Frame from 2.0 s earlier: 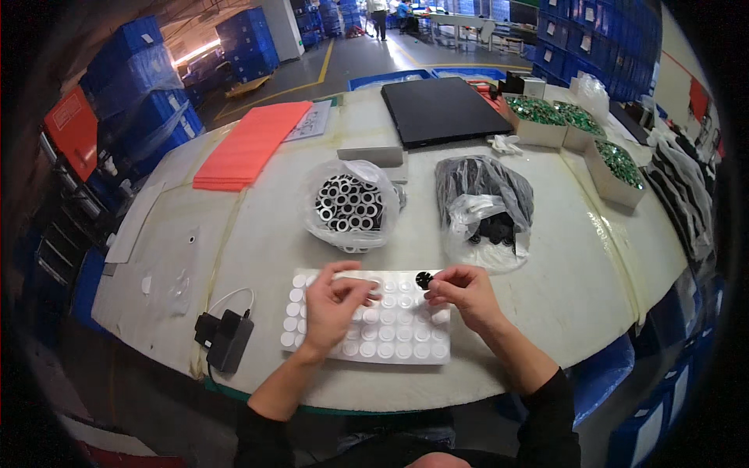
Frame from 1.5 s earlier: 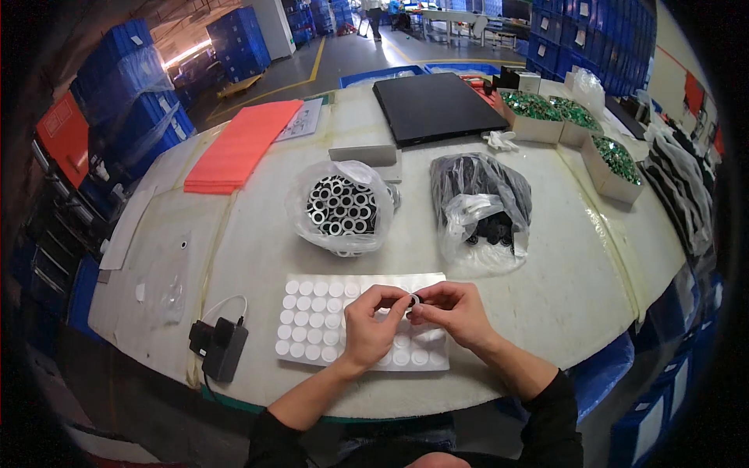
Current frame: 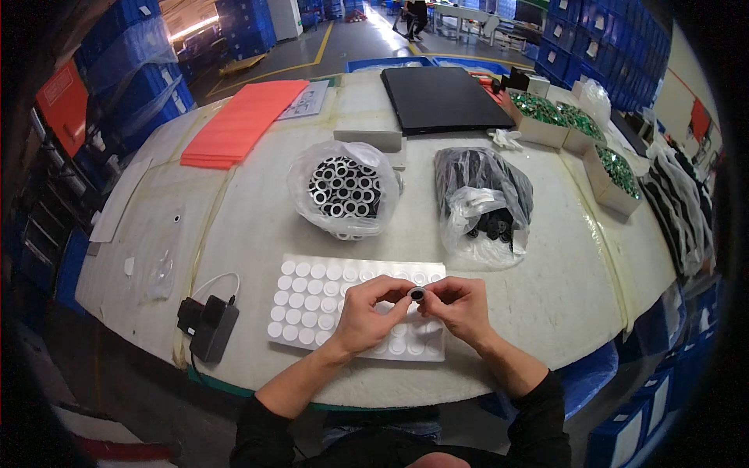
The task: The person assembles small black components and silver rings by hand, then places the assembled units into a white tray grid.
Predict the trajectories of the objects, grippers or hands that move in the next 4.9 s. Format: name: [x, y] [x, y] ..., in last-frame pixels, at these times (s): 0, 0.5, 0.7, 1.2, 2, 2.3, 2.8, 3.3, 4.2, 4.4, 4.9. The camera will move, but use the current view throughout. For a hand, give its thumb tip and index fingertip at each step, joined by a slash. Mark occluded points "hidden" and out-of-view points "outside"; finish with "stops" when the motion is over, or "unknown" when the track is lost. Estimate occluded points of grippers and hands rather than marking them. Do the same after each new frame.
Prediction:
small black round component: [417, 295] [434, 300] [426, 300] [343, 179] hidden hidden hidden hidden hidden hidden hidden
small black round component: hidden hidden hidden hidden [490, 231] [452, 248] [441, 253] [431, 271] [411, 295] [413, 309] [417, 325]
silver-white ring: [417, 295] [433, 299] [425, 299] [343, 179] hidden hidden hidden hidden hidden hidden hidden
silver-white ring: hidden hidden hidden hidden hidden hidden hidden [333, 260] [411, 295] [413, 306] [417, 323]
left hand: [409, 297]/[412, 286] [424, 307]/[431, 295] [418, 307]/[424, 296] [342, 182]/[337, 177] [308, 295]/[307, 285] [316, 292]/[314, 283] [310, 288]/[310, 285] [324, 265]/[324, 262] [403, 292]/[403, 287] [405, 303]/[409, 293] [403, 325]/[420, 314]
right hand: [423, 294]/[421, 293] [438, 296]/[441, 302] [431, 294]/[435, 300] [494, 228]/[499, 225] [490, 230]/[493, 225] [456, 253]/[460, 249] [447, 260]/[449, 256] [436, 275]/[433, 271] [420, 297]/[416, 295] [420, 304]/[419, 305] [424, 327]/[427, 322]

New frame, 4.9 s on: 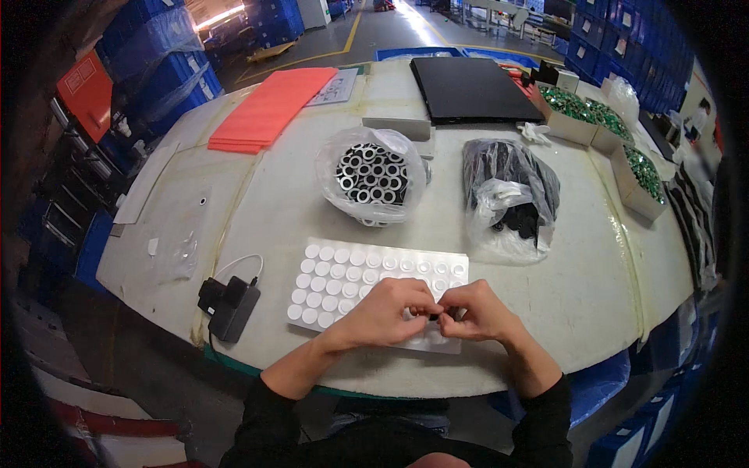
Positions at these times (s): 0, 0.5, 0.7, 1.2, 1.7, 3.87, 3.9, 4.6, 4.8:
small black round component: [434, 316] [357, 209] [353, 184] hidden hidden hidden hidden hidden hidden
small black round component: hidden hidden hidden [482, 232] [461, 248] [428, 291] [428, 291] [430, 292] [428, 298]
silver-white ring: [434, 315] [357, 209] [353, 184] hidden hidden hidden hidden hidden hidden
left hand: [420, 316]/[437, 306] [359, 209]/[361, 205] [354, 182]/[351, 182] [374, 253]/[369, 243] [356, 268]/[354, 257] [419, 289]/[423, 281] [418, 290]/[424, 282] [421, 295]/[431, 284] [418, 300]/[429, 289]
right hand: [441, 319]/[444, 314] [519, 234]/[525, 224] [519, 233]/[522, 221] [492, 233]/[488, 228] [471, 249]/[467, 244] [438, 291]/[432, 289] [438, 292]/[433, 291] [437, 291]/[437, 289] [433, 301]/[434, 297]

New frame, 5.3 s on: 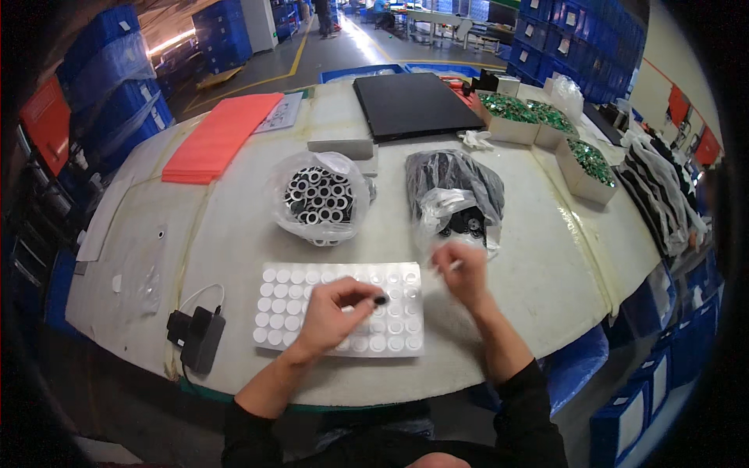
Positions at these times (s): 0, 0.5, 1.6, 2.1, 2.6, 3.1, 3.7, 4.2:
small black round component: hidden hidden hidden hidden [403, 277] [383, 297] [382, 296] [389, 309]
silver-white ring: hidden hidden hidden hidden [281, 321] [368, 298] [382, 299] [389, 309]
left hand: [367, 301]/[375, 292] [316, 190]/[316, 190] [303, 330]/[296, 320] [292, 348]/[290, 342] [276, 323]/[271, 320] [357, 302]/[355, 290] [374, 300]/[373, 293] [376, 308]/[379, 297]
right hand: [428, 262]/[436, 262] [457, 223]/[458, 220] [466, 229]/[469, 225] [461, 228]/[462, 224] [413, 280]/[411, 277] [394, 297]/[390, 298] [393, 301]/[388, 296] [395, 307]/[395, 308]

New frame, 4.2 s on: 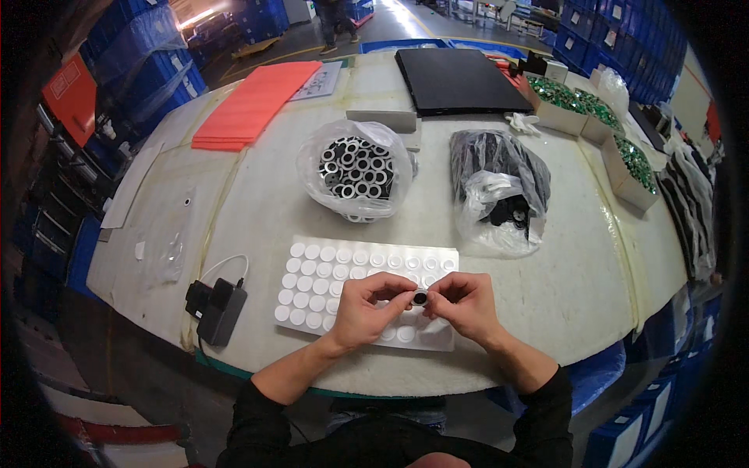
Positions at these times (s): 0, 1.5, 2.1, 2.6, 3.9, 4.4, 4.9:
small black round component: [420, 298] [373, 247] hidden hidden hidden hidden hidden
small black round component: hidden hidden [487, 222] [447, 260] [417, 282] [421, 288] [424, 288]
silver-white ring: [420, 298] [373, 247] hidden hidden hidden hidden hidden
left hand: [408, 296]/[411, 285] [362, 246]/[365, 246] [307, 193]/[308, 193] [318, 311]/[313, 301] [410, 280]/[410, 274] [412, 287]/[417, 279] [417, 299]/[424, 289]
right hand: [427, 296]/[427, 297] [498, 218]/[500, 210] [489, 225]/[494, 218] [452, 260]/[451, 245] [430, 284]/[421, 279] [431, 289]/[425, 285] [430, 291]/[431, 290]

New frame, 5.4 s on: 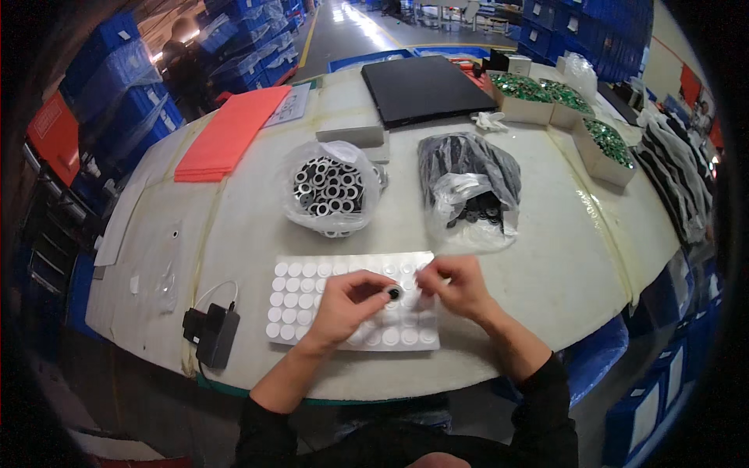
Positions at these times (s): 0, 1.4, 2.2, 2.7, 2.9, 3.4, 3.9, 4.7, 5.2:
small black round component: hidden [455, 229] [433, 247] [421, 263] [415, 263] [400, 280] [400, 283] [400, 300] [393, 286]
silver-white ring: hidden hidden hidden [344, 260] [381, 265] [400, 280] [400, 283] [400, 298] [393, 286]
left hand: [385, 297]/[390, 284] [276, 288]/[276, 283] [301, 298]/[294, 297] [336, 262]/[337, 261] [372, 270]/[373, 264] [391, 280]/[392, 275] [391, 282]/[392, 275] [389, 298]/[400, 288] [387, 288]/[392, 279]
right hand: [420, 274]/[426, 277] [458, 234]/[461, 230] [435, 256]/[426, 233] [426, 274]/[419, 253] [422, 268]/[416, 255] [408, 280]/[399, 281] [410, 284]/[401, 284] [408, 301]/[409, 301] [411, 279]/[408, 286]

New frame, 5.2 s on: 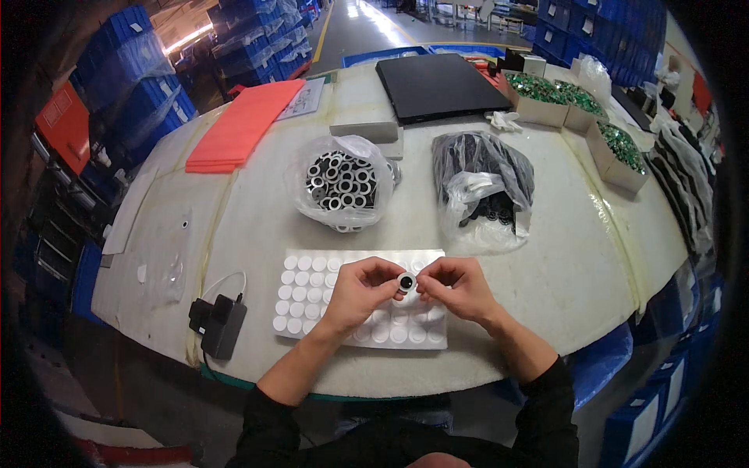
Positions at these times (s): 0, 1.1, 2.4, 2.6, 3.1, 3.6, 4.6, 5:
small black round component: [406, 282] [392, 261] hidden hidden hidden hidden hidden hidden
small black round component: hidden hidden [436, 250] [436, 251] [433, 253] [431, 252] [411, 278] [409, 280]
silver-white ring: [406, 282] [392, 261] hidden hidden hidden hidden hidden hidden
silver-white ring: hidden hidden hidden hidden hidden [313, 252] [412, 279] [410, 282]
left hand: [400, 283]/[405, 274] [381, 260]/[385, 258] [304, 282]/[303, 278] [322, 280]/[317, 270] [327, 269]/[320, 265] [306, 255]/[305, 254] [398, 299]/[402, 291] [399, 303]/[405, 295]
right hand: [424, 276]/[421, 282] [471, 220]/[476, 214] [441, 256]/[441, 248] [441, 257]/[442, 249] [438, 261]/[438, 251] [437, 256]/[435, 252] [425, 273]/[417, 281] [420, 280]/[414, 280]

